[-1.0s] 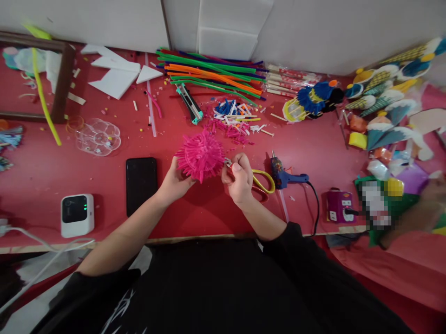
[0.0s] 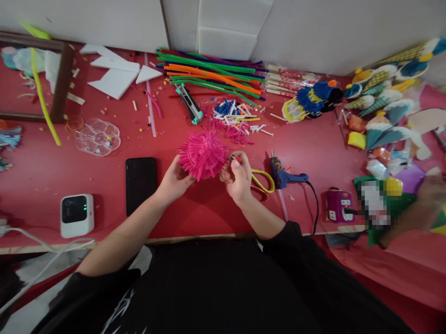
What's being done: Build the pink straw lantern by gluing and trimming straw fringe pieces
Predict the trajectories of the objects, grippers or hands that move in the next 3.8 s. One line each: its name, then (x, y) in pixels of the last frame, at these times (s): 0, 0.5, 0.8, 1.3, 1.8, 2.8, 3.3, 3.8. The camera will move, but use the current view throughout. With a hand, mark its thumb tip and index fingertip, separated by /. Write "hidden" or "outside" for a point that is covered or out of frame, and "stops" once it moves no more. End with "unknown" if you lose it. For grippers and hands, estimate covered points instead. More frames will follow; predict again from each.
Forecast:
pink straw lantern: (202, 155) (198, 154) (192, 157) (195, 161) (197, 164) (197, 163) (197, 163) (195, 159)
red lighter: (236, 161) (228, 168) (217, 186) (233, 168) stops
right hand: (231, 162)/(232, 165) (214, 172)/(220, 175) (212, 194)/(209, 192) (235, 166)/(235, 167) (231, 164)/(236, 171) (229, 167)/(235, 171) (228, 167)/(234, 172) (228, 170)/(236, 175)

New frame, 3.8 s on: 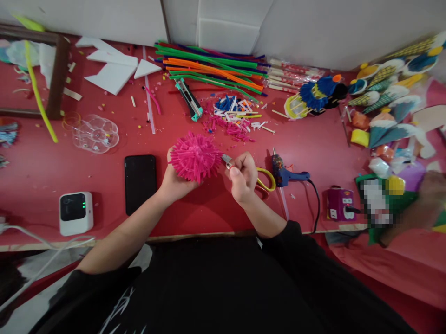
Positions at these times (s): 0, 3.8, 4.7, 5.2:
red lighter: (232, 168) (236, 155) (227, 177) (221, 186)
right hand: (229, 168)/(237, 173) (237, 156)/(239, 164) (212, 179)/(227, 176) (214, 194)/(222, 183)

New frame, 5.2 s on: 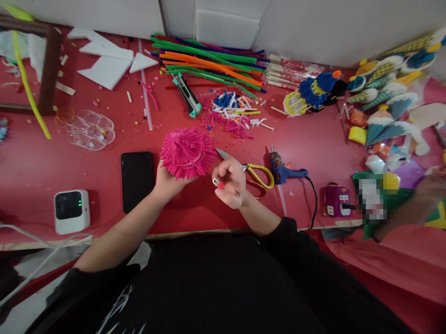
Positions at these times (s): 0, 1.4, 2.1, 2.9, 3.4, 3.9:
red lighter: (220, 184) (215, 173) (221, 170) (224, 160) (216, 171) (236, 152)
right hand: (213, 191)/(220, 180) (213, 175)/(229, 182) (218, 172)/(235, 179) (221, 163)/(236, 173) (211, 174)/(229, 181) (223, 154)/(227, 155)

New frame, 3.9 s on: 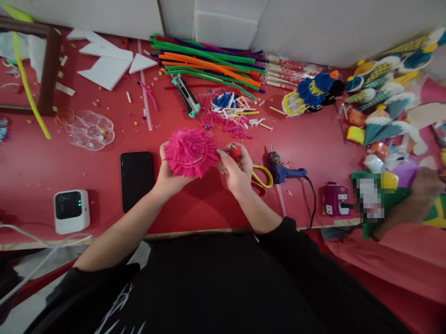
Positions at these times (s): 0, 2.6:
red lighter: (235, 151) (222, 169)
right hand: (221, 154)/(226, 154) (218, 173)/(230, 175)

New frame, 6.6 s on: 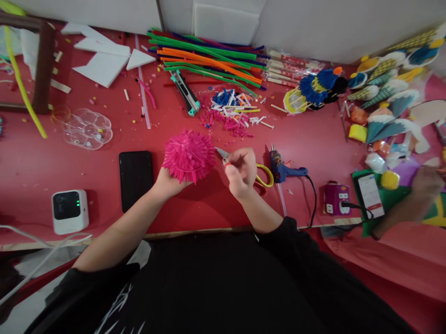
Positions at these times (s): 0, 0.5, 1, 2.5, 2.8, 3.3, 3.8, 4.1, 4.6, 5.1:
red lighter: (229, 165) (243, 147) (237, 157) (263, 137) (267, 130) (270, 139) stops
purple pipe cleaner: hidden hidden hidden hidden hidden hidden hidden hidden outside (224, 49)
left hand: (189, 159)/(190, 150) (182, 160)/(194, 157) (205, 173)/(190, 150) unknown
right hand: (225, 165)/(231, 165) (248, 143)/(238, 148) (221, 150)/(224, 147) (257, 147)/(252, 138) (262, 137)/(254, 127) (245, 87)/(238, 90) (198, 55)/(203, 42) (198, 54)/(203, 41) (230, 2)/(217, 0) (200, 55)/(203, 44)

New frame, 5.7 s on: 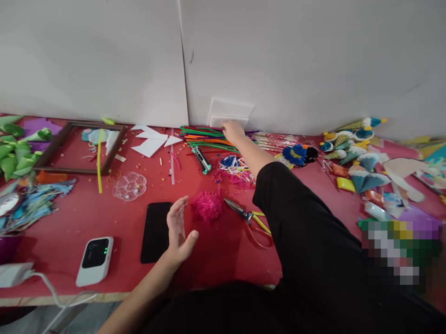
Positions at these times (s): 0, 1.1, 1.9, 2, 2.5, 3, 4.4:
pink pipe cleaner: hidden (220, 202) (236, 255) (237, 250) (237, 241) (237, 235) (224, 256)
right hand: (217, 133)/(220, 127) (263, 192)/(260, 193) (242, 255)/(233, 252) (241, 254)/(234, 249) (241, 243)/(242, 240) (241, 238)/(241, 236) (233, 266)/(230, 267)

